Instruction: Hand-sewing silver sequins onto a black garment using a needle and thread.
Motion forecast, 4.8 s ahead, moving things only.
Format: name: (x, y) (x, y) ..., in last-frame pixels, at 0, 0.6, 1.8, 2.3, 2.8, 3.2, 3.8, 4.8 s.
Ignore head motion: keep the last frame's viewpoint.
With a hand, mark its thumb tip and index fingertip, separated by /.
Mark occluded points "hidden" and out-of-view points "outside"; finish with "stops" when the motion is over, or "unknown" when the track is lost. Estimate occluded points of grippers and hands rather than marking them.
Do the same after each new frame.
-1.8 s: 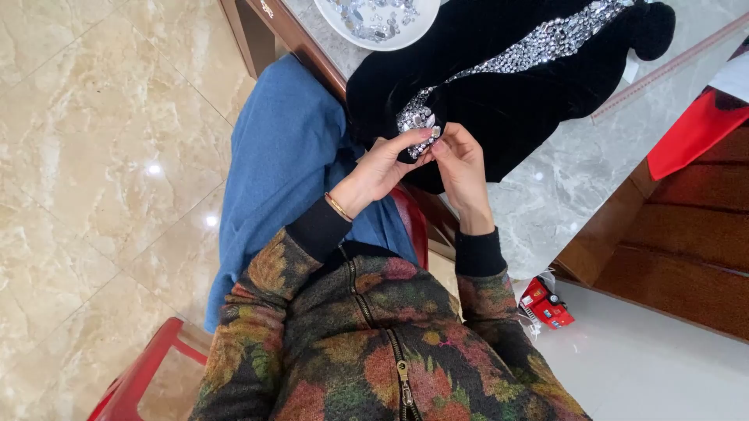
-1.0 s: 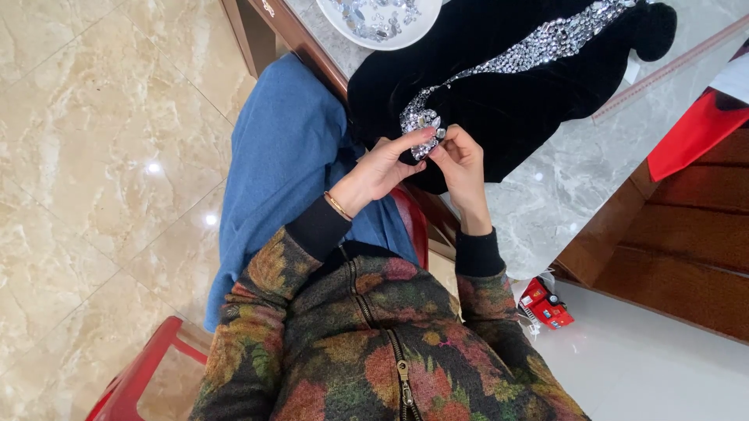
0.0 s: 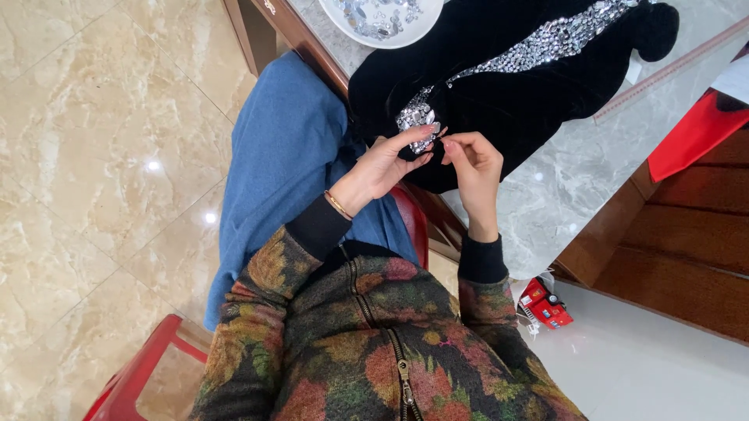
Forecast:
left hand: (436, 124)/(425, 135) (437, 128)/(428, 135) (428, 114)/(400, 122) (435, 134)/(419, 133) (435, 133)/(418, 138) (437, 130)/(409, 137) (435, 135)/(408, 138) (429, 128)/(400, 126)
right hand: (446, 140)/(442, 139) (506, 130)/(498, 131) (445, 148)/(444, 136) (433, 135)/(434, 131) (433, 131)/(435, 131) (435, 129)/(438, 127) (451, 124)/(443, 116) (451, 132)/(444, 127)

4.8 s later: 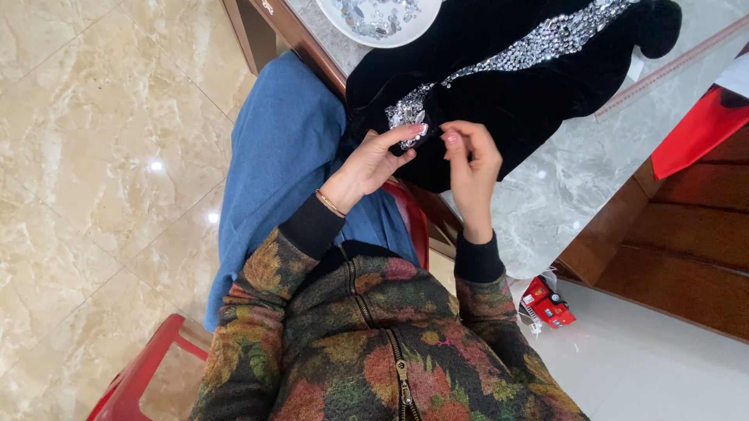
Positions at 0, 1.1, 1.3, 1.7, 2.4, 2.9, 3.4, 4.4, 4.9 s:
sewing needle with thread: (439, 127) (453, 120) (520, 113) (723, 153) (425, 129) (418, 127) (415, 126) (419, 127) (414, 122)
left hand: (429, 127)/(399, 124) (421, 118)/(394, 121) (419, 118)/(394, 123) (406, 116)/(409, 112) (413, 119)/(404, 118) (414, 118)/(396, 121) (414, 118)/(396, 124) (416, 123)/(409, 127) (420, 127)/(414, 127)
right hand: (451, 131)/(444, 125) (471, 131)/(466, 133) (516, 133)/(519, 138) (682, 170)/(717, 151) (434, 131)/(431, 125) (423, 130)/(422, 123) (420, 128)/(420, 122) (429, 129)/(432, 122) (419, 122)/(416, 120)

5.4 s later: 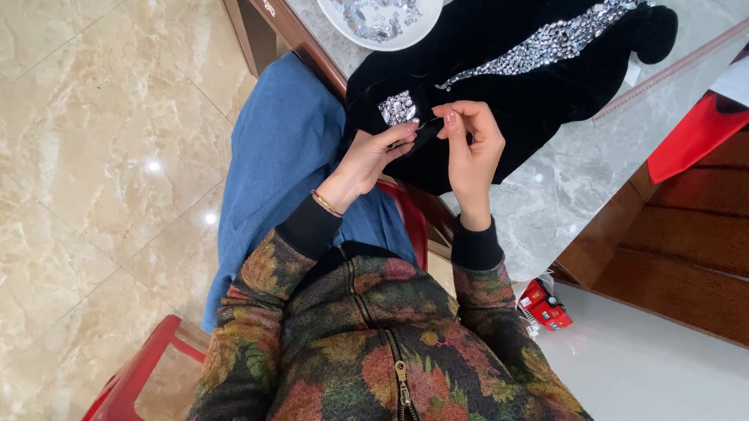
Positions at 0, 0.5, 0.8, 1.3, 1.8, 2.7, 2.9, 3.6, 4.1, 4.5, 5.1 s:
sewing needle with thread: (431, 119) (417, 99) (423, 98) (423, 98) (421, 98) (399, 99) (397, 96) (401, 95) (402, 95) (414, 101) (481, 180)
silver sequin: hidden hidden hidden hidden hidden (395, 91) (395, 91) (399, 93) (400, 93) (411, 99) (479, 179)
left hand: (417, 126)/(412, 127) (404, 179)/(419, 183) (377, 37)/(379, 8) (381, 44)/(366, 41) (385, 39)/(369, 42) (393, 82)/(400, 80) (395, 84)/(399, 81) (400, 90)/(403, 86) (399, 91)/(403, 88) (413, 102)/(414, 94) (481, 182)/(479, 176)
right hand: (451, 107)/(442, 112) (427, 95)/(423, 102) (430, 97)/(424, 101) (430, 98)/(422, 102) (427, 99)/(421, 103) (405, 108)/(402, 98) (400, 108)/(399, 97) (401, 106)/(400, 93) (402, 106)/(401, 93) (413, 111)/(412, 100) (478, 183)/(483, 176)

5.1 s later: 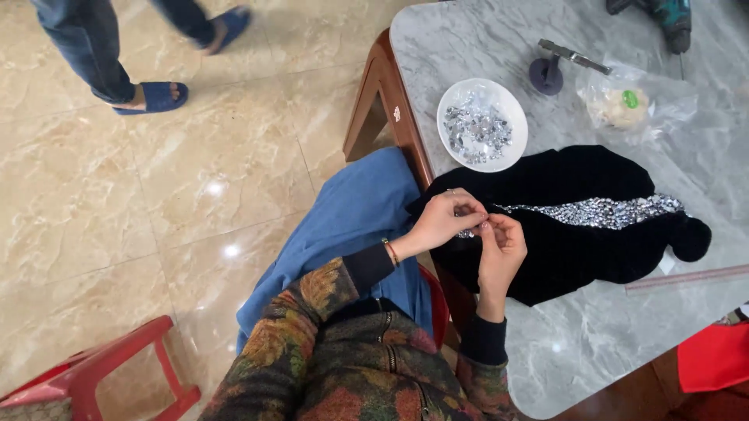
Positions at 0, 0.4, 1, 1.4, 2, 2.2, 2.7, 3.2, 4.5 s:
black velvet garment with silver sequins: (562, 228) (562, 228) (562, 228) (499, 164) (497, 158) (493, 160) (484, 165) stops
sewing needle with thread: (487, 219) (475, 201) (545, 230) (650, 274) (664, 291) (665, 291) hidden hidden (431, 187)
silver sequin: (485, 218) (473, 202) hidden hidden (419, 186) (412, 183) (405, 184) (412, 185) (420, 177)
left hand: (487, 221)/(485, 215) (474, 207)/(472, 204) (440, 175)/(437, 176) (436, 171)/(434, 181) (410, 191)/(415, 190) (400, 184)/(403, 180) (401, 171)/(389, 180) (410, 172)/(396, 178) (410, 167)/(403, 180)
right hand: (484, 221)/(489, 215) (480, 205)/(482, 197) (535, 179)/(528, 177) (664, 272)/(660, 262) (643, 249)/(672, 273) (669, 282)/(677, 279) (499, 179)/(503, 179) (414, 192)/(424, 185) (442, 188)/(438, 189)

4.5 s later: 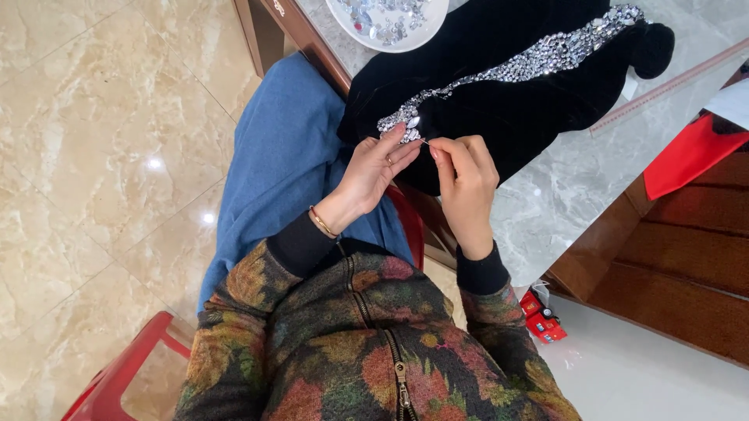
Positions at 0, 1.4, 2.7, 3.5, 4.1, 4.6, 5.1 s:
black velvet garment with silver sequins: (495, 92) (495, 92) (497, 92) (500, 94) (510, 100) (504, 97) (500, 97)
left hand: (403, 122)/(395, 139) (408, 126)/(404, 142) (411, 126)/(403, 132) (423, 122)/(411, 131) (408, 122)/(413, 132) (413, 133)/(419, 139) (408, 128)/(413, 136)
right hand: (437, 143)/(433, 145) (425, 147)/(426, 138) (428, 146)/(423, 127) (419, 147)/(432, 140) (430, 160)/(432, 165) (503, 157)/(496, 163) (605, 169)/(598, 160)

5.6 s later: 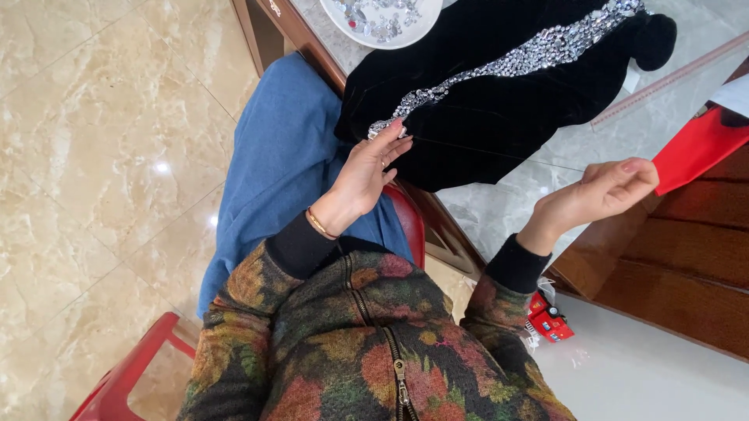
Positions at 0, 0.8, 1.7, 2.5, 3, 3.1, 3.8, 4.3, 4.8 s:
sewing needle with thread: hidden (413, 143) (417, 143) (416, 145) (415, 147) (415, 147) (421, 160) (410, 161) (399, 153)
left hand: (399, 123)/(406, 126) (420, 126)/(420, 136) (419, 122)/(416, 139) (417, 134)/(421, 145) (417, 139)/(419, 148) (416, 139)/(416, 148) (410, 138)/(412, 143) (396, 143)/(398, 152) (399, 149)/(395, 163)
right hand: (636, 164)/(621, 165) (422, 144)/(417, 143) (420, 149)/(422, 142) (422, 149)/(420, 144) (420, 151)/(419, 145) (419, 151)/(417, 144) (432, 161)/(426, 152) (417, 158)/(414, 156) (404, 154)/(404, 152)

